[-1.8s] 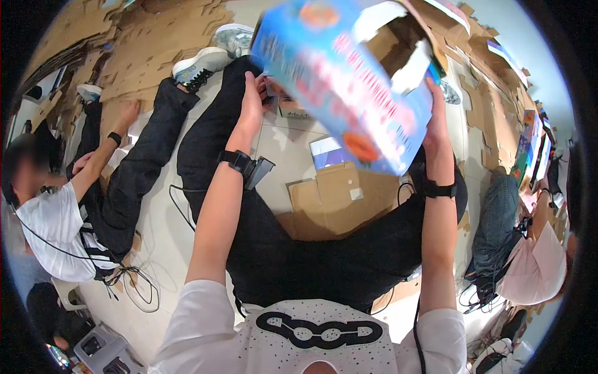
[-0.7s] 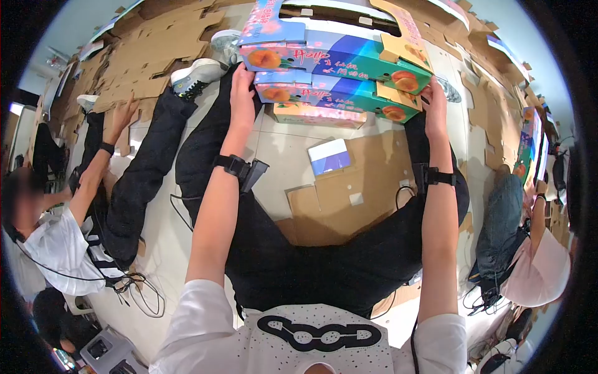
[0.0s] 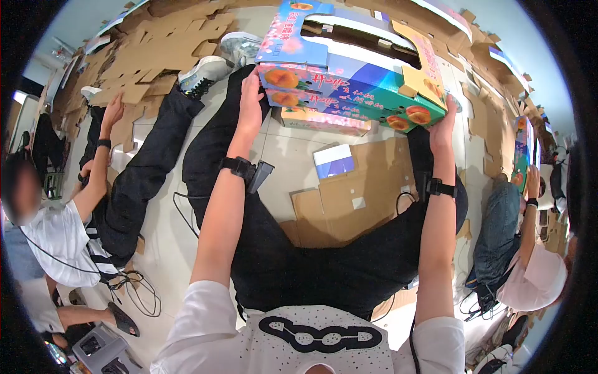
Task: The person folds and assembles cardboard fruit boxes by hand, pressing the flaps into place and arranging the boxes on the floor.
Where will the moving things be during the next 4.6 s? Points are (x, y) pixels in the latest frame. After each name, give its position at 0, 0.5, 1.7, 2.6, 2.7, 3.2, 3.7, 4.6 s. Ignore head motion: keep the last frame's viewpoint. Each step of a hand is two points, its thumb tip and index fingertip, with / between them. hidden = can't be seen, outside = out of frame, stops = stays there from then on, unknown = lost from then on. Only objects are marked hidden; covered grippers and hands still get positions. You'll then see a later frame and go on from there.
colorful cardboard peach box: (353, 60) (351, 61) (340, 64) (336, 54) (336, 52) (330, 47) (338, 44) (338, 38)
colorful cardboard peach box: (338, 108) (339, 105) (330, 116) (336, 114) (335, 114) (325, 109) (326, 106) (321, 99)
left hand: (251, 75)/(257, 67) (260, 74)/(256, 68) (260, 83)/(254, 84) (265, 74)/(270, 68) (263, 69)/(273, 64) (261, 50)/(282, 52) (274, 67)/(287, 67) (258, 51)/(267, 58)
right hand: (449, 96)/(431, 91) (446, 97)/(431, 91) (412, 99)/(395, 98) (349, 142)/(344, 147) (370, 139)/(372, 145) (394, 87)/(373, 84) (398, 87)/(379, 84) (398, 51)/(414, 53)

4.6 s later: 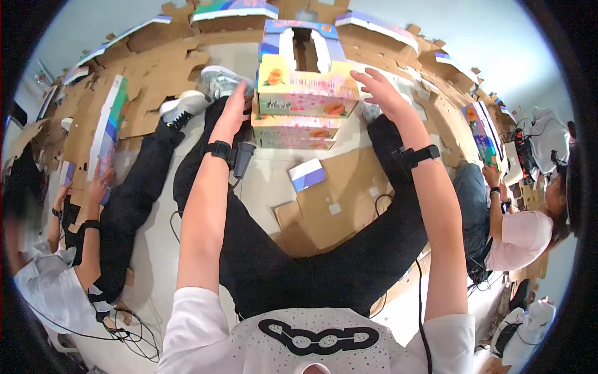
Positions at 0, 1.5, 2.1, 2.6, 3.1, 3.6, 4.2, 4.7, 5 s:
colorful cardboard peach box: (304, 67) (304, 67) (304, 67) (307, 64) (336, 74) (342, 82) (377, 108) (359, 98) (360, 95)
colorful cardboard peach box: (297, 126) (297, 126) (297, 126) (297, 126) (297, 126) (297, 126) (282, 82) (277, 85) (278, 86)
left hand: (243, 82)/(247, 89) (242, 40)/(236, 52) outside (287, 28)/(265, 35) (287, 38)/(280, 45) (301, 91)/(292, 91) (291, 97)/(281, 89) (261, 69)/(245, 62) (259, 76)/(254, 87)
right hand: (354, 72)/(366, 72) (390, 85)/(383, 73) (475, 36)/(460, 38) (324, 106)/(314, 74) (384, 90)/(379, 75) (358, 113)/(363, 84) (395, 138)/(388, 115) (361, 123)/(361, 94) (323, 128)/(321, 103)

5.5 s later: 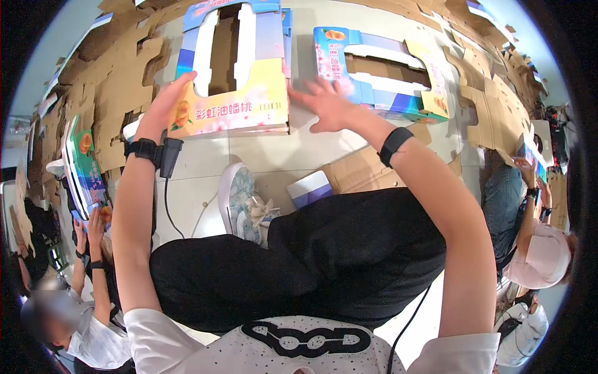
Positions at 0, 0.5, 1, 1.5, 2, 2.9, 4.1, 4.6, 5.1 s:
colorful cardboard peach box: (383, 73) (365, 77) (365, 84) (348, 105) stops
colorful cardboard peach box: (232, 67) (237, 61) (227, 61) (217, 62) (252, 44) (338, 65) (362, 61) stops
colorful cardboard peach box: (286, 61) (286, 61) (286, 61) (286, 61) (286, 61) (286, 61) (236, 69) stops
left hand: (196, 73)/(196, 86) (201, 67)/(201, 80) (177, 70)/(182, 75) (167, 108)/(171, 108) (187, 89)/(196, 93) (245, 101)/(251, 95) (240, 131)/(241, 99) (243, 129)/(243, 97) (245, 126)/(241, 96)
right hand: (317, 131)/(295, 89) (344, 115)/(333, 81) (313, 123)/(313, 73) (270, 112)/(288, 80) (312, 56)/(314, 62) (352, 126)/(351, 68) (378, 111)/(358, 61) (372, 113)/(354, 60) (361, 110)/(355, 55)

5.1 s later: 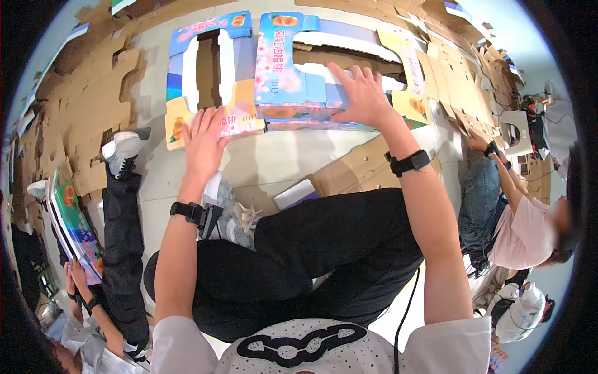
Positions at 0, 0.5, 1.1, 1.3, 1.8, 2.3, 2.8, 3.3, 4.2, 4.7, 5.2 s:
colorful cardboard peach box: (327, 122) (327, 122) (327, 122) (327, 122) (327, 122) (327, 122) (303, 69) (118, 99) (204, 76) (207, 68) (199, 68)
colorful cardboard peach box: (340, 67) (351, 57) (444, 102) (437, 98) (424, 95) (426, 84) (408, 83) stops
colorful cardboard peach box: (213, 79) (210, 79) (213, 77) (213, 77) (213, 77) (213, 77) (204, 79) (185, 88) (141, 93) stops
left hand: (226, 138)/(221, 109) (225, 139)/(217, 110) (224, 142)/(218, 109) (224, 142)/(219, 108) (225, 141)/(219, 108) (225, 142)/(218, 108) (226, 139)/(216, 109) (204, 105)/(190, 100) (170, 104)/(174, 115) (191, 108)/(187, 110) (174, 101)/(181, 106)
right hand: (338, 117)/(331, 65) (361, 106)/(361, 55) (417, 105)/(446, 99) (412, 93)/(442, 91) (410, 122)/(424, 114) (406, 101)/(422, 85) (368, 106)/(355, 70) (308, 82)/(336, 36) (285, 87)/(295, 69) (290, 78)/(290, 71) (294, 61)/(283, 65)

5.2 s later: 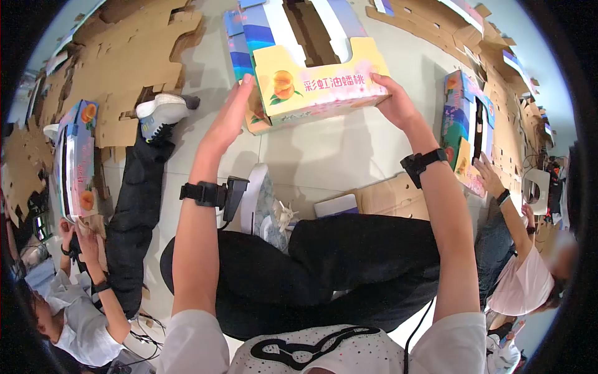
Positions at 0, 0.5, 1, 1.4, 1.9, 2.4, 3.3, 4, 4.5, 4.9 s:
colorful cardboard peach box: (313, 51) (318, 40) (298, 57) (306, 71) (294, 79) (299, 83) (390, 83) (413, 105) (389, 106) (390, 107)
colorful cardboard peach box: (240, 61) (240, 61) (240, 61) (240, 61) hidden hidden (291, 92) (292, 87) (279, 81) (278, 78)
left hand: (246, 76)/(243, 83) (229, 75)/(237, 76) (227, 75)/(239, 79) (233, 79)/(246, 86) (247, 98)/(238, 110) (251, 93)/(243, 108) (288, 125)/(280, 112) (278, 133)/(278, 106) (263, 131)/(266, 98) (273, 129)/(270, 95)
right hand: (376, 74)/(359, 73) (391, 69)/(373, 65) (348, 103)/(344, 95) (364, 112)/(355, 108) (339, 129)/(345, 112) (345, 118)/(345, 113) (373, 110)/(399, 76) (404, 133)/(407, 95) (374, 139)/(368, 105) (371, 149)/(368, 108)

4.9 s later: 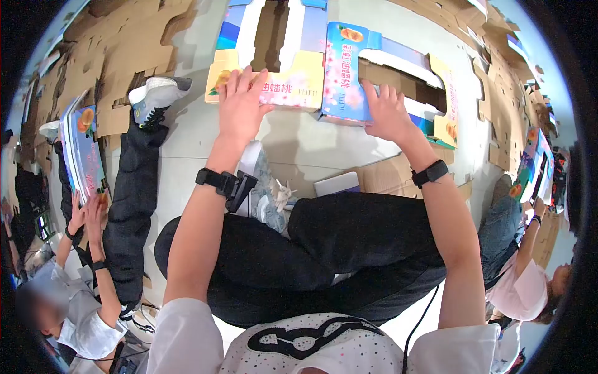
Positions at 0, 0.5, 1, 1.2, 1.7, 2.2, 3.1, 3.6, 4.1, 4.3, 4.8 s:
colorful cardboard peach box: (391, 82) (390, 80) (392, 81) (393, 79) (397, 70) (314, 44) (278, 40) stops
colorful cardboard peach box: (269, 51) (270, 54) (274, 53) (275, 51) (279, 49) (252, 92) (252, 92) hidden hidden hidden hidden
left hand: (268, 106)/(263, 72) (247, 76)/(226, 64) (246, 80)/(222, 74) (250, 83)/(223, 75) (256, 86)/(231, 74) (212, 52)/(217, 53) (232, 58)/(215, 67) (225, 55)/(210, 67) (234, 59)/(214, 65) (229, 55)/(200, 51) (231, 59)/(207, 48)
right hand: (372, 126)/(368, 83) (362, 123)/(364, 76) (368, 101)/(386, 76) (362, 116)/(379, 82) (388, 117)/(386, 75) (398, 86)/(364, 51) (335, 84)/(339, 74) (345, 83)/(347, 90) (338, 91)/(337, 92) (334, 96)/(336, 91) (335, 91)/(356, 57)

